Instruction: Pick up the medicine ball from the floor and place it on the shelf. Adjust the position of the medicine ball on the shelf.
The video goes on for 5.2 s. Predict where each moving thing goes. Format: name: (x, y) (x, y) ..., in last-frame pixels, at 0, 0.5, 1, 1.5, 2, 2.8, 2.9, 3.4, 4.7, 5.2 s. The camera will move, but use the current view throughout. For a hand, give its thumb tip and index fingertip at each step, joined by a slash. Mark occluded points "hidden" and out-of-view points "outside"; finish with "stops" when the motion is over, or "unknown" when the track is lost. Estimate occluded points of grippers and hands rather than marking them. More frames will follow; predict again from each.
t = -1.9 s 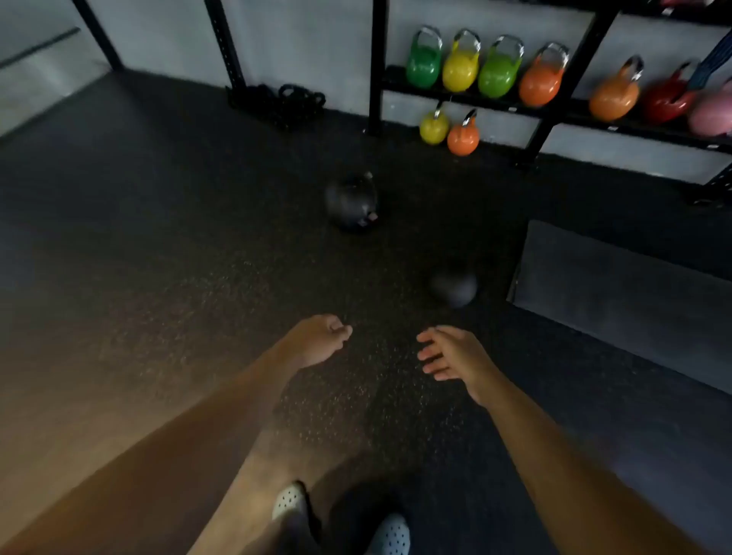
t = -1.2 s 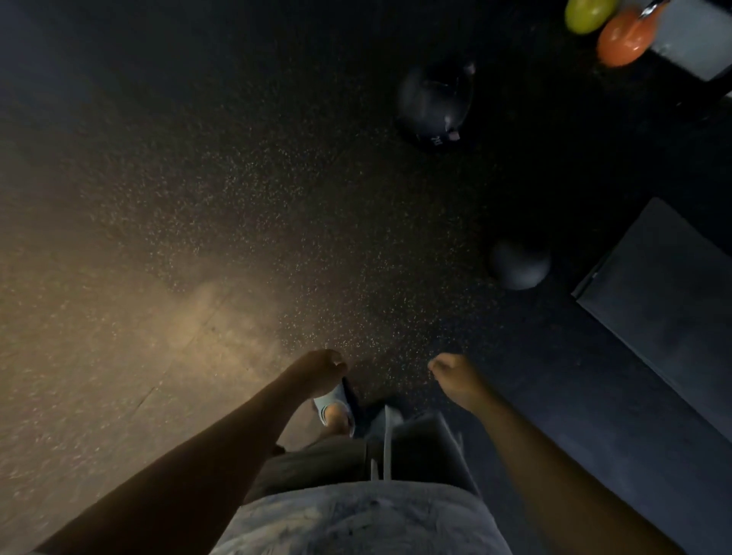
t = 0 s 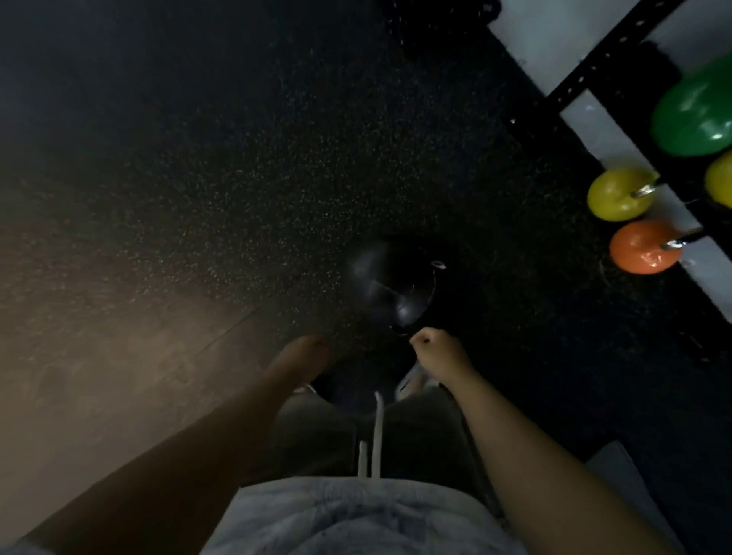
medium black stitched 2KG medicine ball: (393, 283) (393, 283) (390, 280) (486, 117) outside hidden hidden hidden hidden hidden
left hand: (322, 348)/(326, 353) (357, 295)/(361, 301) (340, 284)/(354, 291) (409, 97)/(430, 102) unknown
right hand: (417, 334)/(409, 344) (440, 257)/(438, 262) (416, 235)/(416, 252) (584, 62)/(551, 88) unknown

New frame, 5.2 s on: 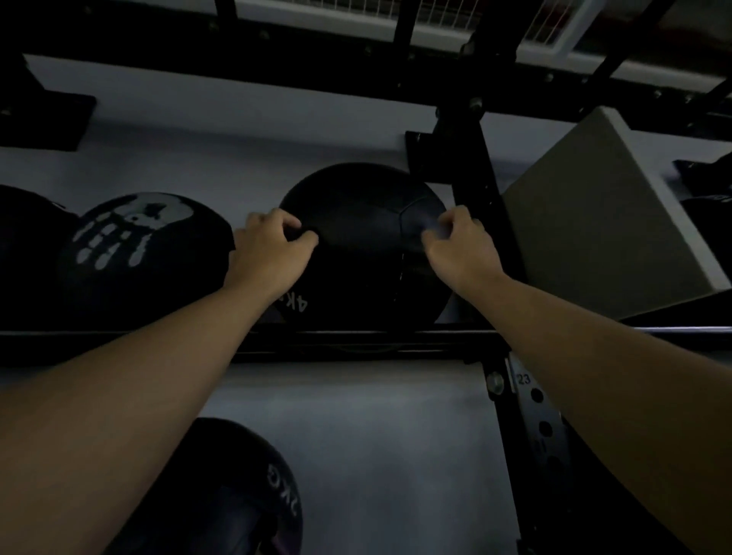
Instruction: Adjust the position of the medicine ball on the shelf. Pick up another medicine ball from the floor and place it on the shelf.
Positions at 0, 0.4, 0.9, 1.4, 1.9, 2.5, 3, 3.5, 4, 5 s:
large black 4KG medicine ball: (364, 249) (368, 253) (368, 250) (379, 242) (397, 210) (457, 285) (451, 480) (430, 523) (436, 521) (419, 544)
left hand: (318, 227)/(303, 222) (359, 173)/(306, 178) (323, 174)/(297, 191) (328, 177)/(301, 181) (292, 116)/(290, 159) (276, 215)/(280, 259) (304, 427)/(300, 436) (369, 430)/(342, 415) (369, 426)/(346, 412) outside
right hand: (426, 227)/(437, 221) (431, 187)/(441, 200) (439, 192)/(428, 212) (456, 199)/(453, 205) (533, 133)/(492, 174) (694, 232)/(644, 245) (629, 409)/(590, 409) (511, 437)/(501, 414) (517, 437)/(504, 413) outside

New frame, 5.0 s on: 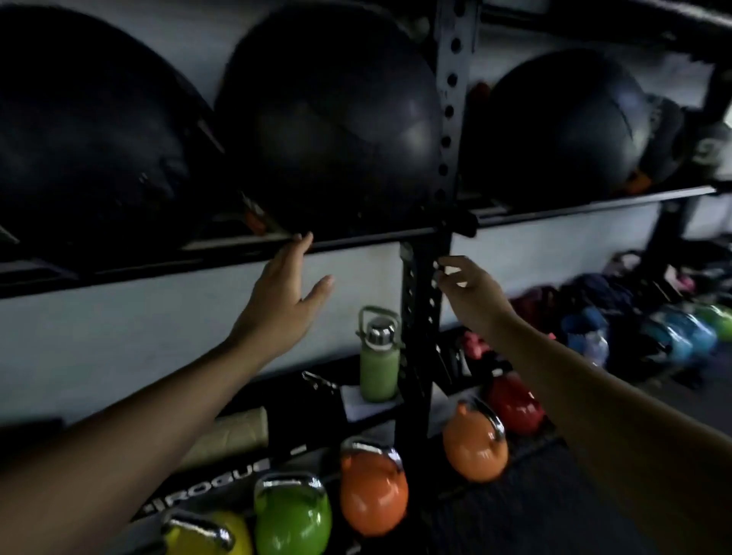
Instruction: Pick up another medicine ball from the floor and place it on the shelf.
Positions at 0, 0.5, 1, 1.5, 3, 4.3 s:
left hand: (333, 283)/(316, 243) outside unknown
right hand: (438, 284)/(438, 274) outside unknown

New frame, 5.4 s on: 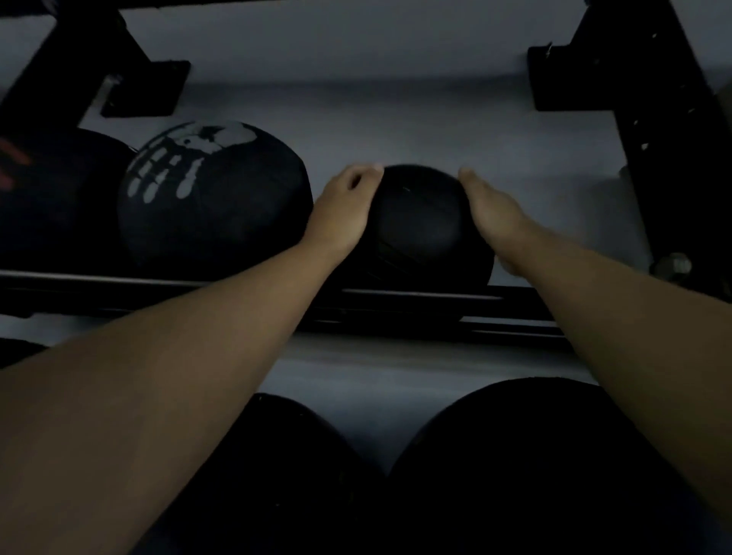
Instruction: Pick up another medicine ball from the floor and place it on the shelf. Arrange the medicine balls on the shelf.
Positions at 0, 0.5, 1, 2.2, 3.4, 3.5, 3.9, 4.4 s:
large black 4KG medicine ball: (543, 481) (543, 481) (543, 481) outside outside outside outside outside
small black rubber medicine ball: (421, 235) (419, 237) (406, 238) stops
left hand: (382, 163)/(387, 174) (373, 165)/(379, 179) (374, 239)/(354, 198) (554, 481)/(443, 440) (586, 543)/(465, 449) (581, 544)/(464, 449) (590, 550)/(452, 435) (455, 483)/(403, 415)
right hand: (463, 166)/(449, 184) (478, 185)/(460, 204) (439, 209)/(455, 192) (676, 490)/(665, 422) (717, 519)/(692, 424) (729, 544)/(692, 431) outside/(720, 445) (623, 503)/(607, 445)

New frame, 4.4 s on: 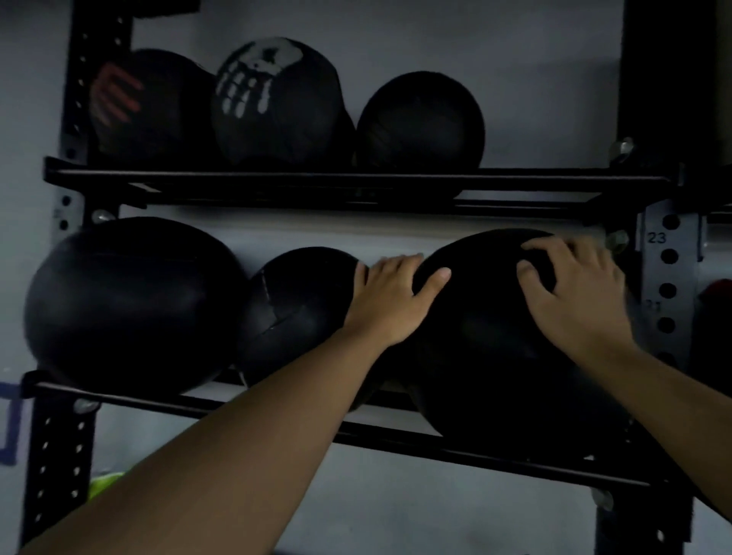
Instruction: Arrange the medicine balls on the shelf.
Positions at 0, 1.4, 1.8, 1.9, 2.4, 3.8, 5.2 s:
large black 4KG medicine ball: (520, 349) (442, 323) stops
left hand: (434, 266)/(412, 246) (307, 238)/(312, 265) (283, 251)/(285, 278) (284, 250)/(285, 273) (273, 254)/(265, 269) (278, 257)/(274, 265) (64, 229)/(85, 222)
right hand: (509, 268)/(516, 251) (271, 348)/(318, 257) (305, 316)/(334, 257) (287, 285)/(312, 261) (307, 253)/(317, 249) (312, 255)/(316, 249) (93, 230)/(141, 217)

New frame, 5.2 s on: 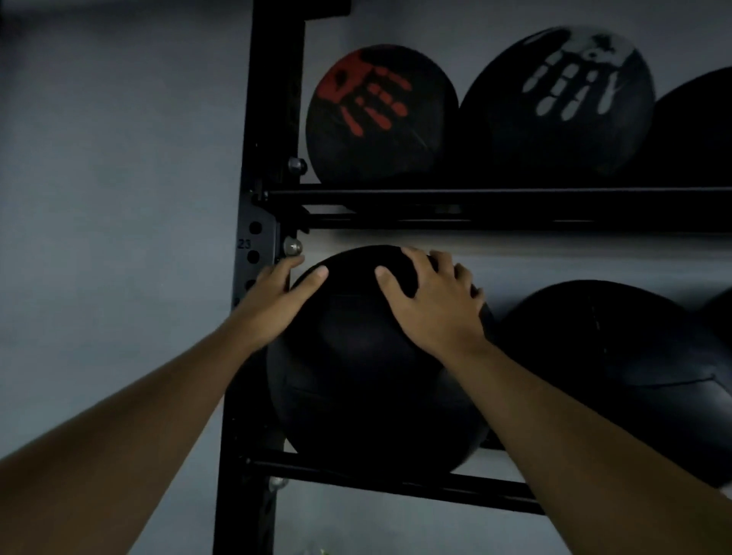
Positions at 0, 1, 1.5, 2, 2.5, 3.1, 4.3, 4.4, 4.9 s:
small black rubber medicine ball: (692, 137) (692, 137) (692, 137) (692, 137) (714, 136) outside outside outside hidden
left hand: (327, 266)/(311, 254) (464, 234)/(462, 229) (704, 108)/(692, 113) outside outside outside (522, 68)/(510, 52) (489, 55)/(477, 40) (353, 69)/(348, 50)
right hand: (381, 268)/(402, 247) (569, 206)/(564, 199) outside outside outside outside (587, 58)/(586, 31) (562, 55)/(560, 32) (377, 75)/(390, 49)

